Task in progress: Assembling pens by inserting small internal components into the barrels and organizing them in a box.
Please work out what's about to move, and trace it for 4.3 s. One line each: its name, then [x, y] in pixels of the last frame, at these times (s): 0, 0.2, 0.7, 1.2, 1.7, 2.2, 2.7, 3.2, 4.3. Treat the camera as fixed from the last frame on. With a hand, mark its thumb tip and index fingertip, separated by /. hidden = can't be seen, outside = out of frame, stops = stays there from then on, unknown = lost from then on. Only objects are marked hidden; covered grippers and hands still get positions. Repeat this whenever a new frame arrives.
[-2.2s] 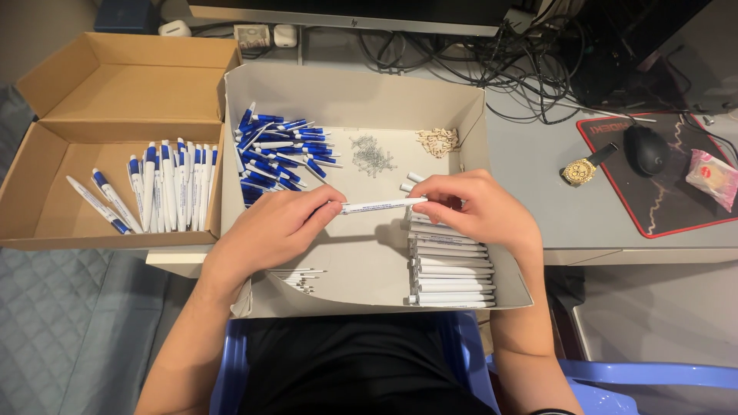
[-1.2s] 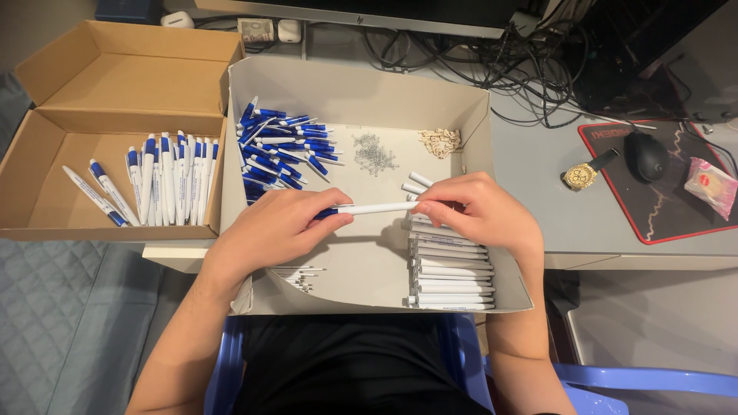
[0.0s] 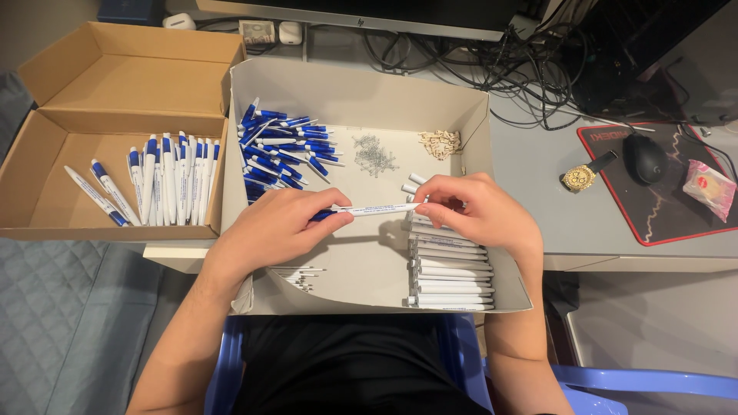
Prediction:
right hand: [422, 206]/[417, 209] [423, 205]/[415, 210] [426, 202]/[418, 213] [425, 208]/[414, 201] [424, 208]/[412, 201] [426, 205]/[416, 205] [426, 202]/[419, 215] [423, 200]/[432, 225] [421, 206]/[411, 216]

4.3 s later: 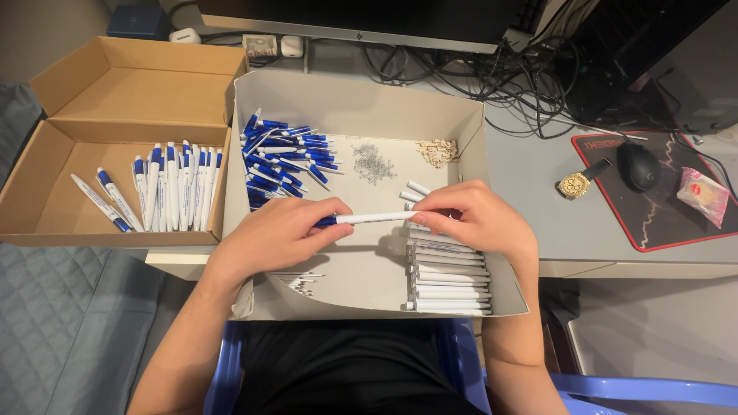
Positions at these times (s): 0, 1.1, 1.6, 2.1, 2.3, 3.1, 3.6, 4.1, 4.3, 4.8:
left hand: [347, 228]/[344, 231] [341, 213]/[342, 229] [342, 232]/[343, 221] [345, 230]/[350, 210] [345, 225]/[353, 210] [341, 215]/[347, 220] [342, 232]/[345, 221] [345, 229]/[348, 219] [345, 226]/[349, 222] [341, 216]/[347, 228]
right hand: [419, 212]/[409, 222] [416, 220]/[408, 213] [419, 213]/[410, 222] [419, 209]/[429, 235] [421, 211]/[423, 229] [417, 222]/[407, 218] [419, 213]/[418, 232] [420, 213]/[429, 237] [420, 219]/[417, 231] [417, 221]/[411, 229]

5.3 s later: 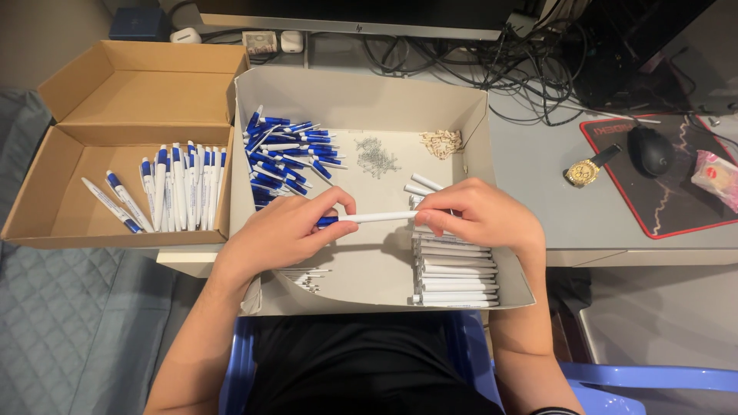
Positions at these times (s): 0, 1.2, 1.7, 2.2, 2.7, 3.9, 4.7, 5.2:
white pen with blue grip: [368, 217] [367, 217] [369, 216] [276, 184] [172, 169] [193, 188] stops
left hand: [349, 227]/[348, 220] [344, 231]/[349, 210] [346, 222]/[352, 210] [264, 172]/[256, 163] [190, 136]/[156, 157] [312, 393]/[311, 385] [296, 281]/[295, 276] [337, 233]/[335, 234]
right hand: [424, 212]/[428, 231] [422, 210]/[428, 234] [417, 220]/[417, 229] [414, 222]/[410, 227] [411, 232]/[415, 238] [398, 187]/[394, 183] [399, 185]/[390, 181] [394, 177]/[392, 179]

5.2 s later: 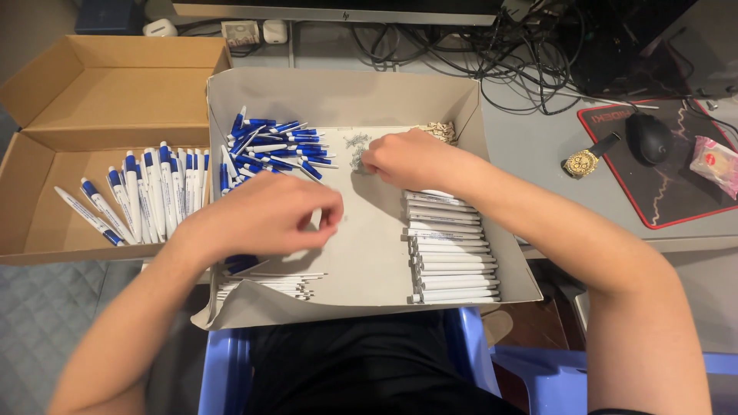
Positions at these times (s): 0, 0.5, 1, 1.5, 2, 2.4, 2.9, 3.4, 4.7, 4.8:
small metal spring: hidden hidden [349, 179] [351, 172] [353, 163] [349, 166] [347, 170] [341, 186] stops
left hand: [322, 233]/[321, 234] [335, 211]/[337, 208] [335, 202]/[336, 203] [330, 205]/[338, 213] [330, 202]/[331, 219] [330, 202]/[331, 218] [330, 202]/[329, 218] [331, 202]/[330, 218] [333, 206]/[329, 225] [335, 205]/[328, 227]
right hand: [382, 169]/[380, 171] [375, 149]/[374, 151] [367, 181]/[362, 180] [368, 188]/[370, 188] [359, 163]/[356, 158] [355, 158]/[350, 159] [359, 163]/[348, 166] [351, 180]/[340, 188] [396, 169]/[404, 166] [406, 170]/[411, 164]

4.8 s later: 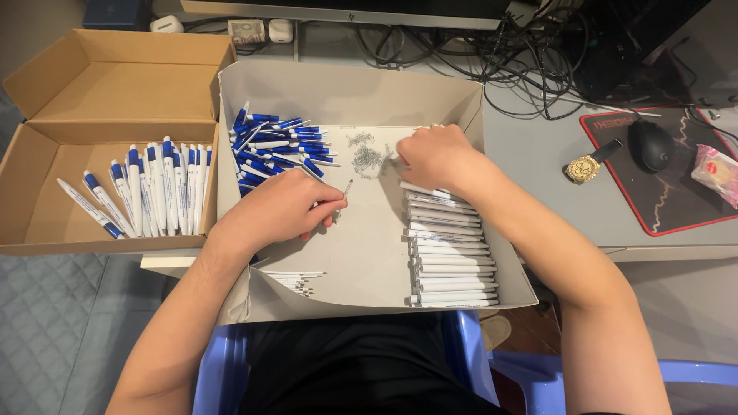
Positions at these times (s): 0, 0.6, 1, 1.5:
white pen barrel: [406, 161] [377, 156] [370, 160] [364, 163]
right hand: [409, 172]/[414, 166] [380, 160]/[376, 154] [367, 159]/[363, 166] [366, 166]/[364, 176]

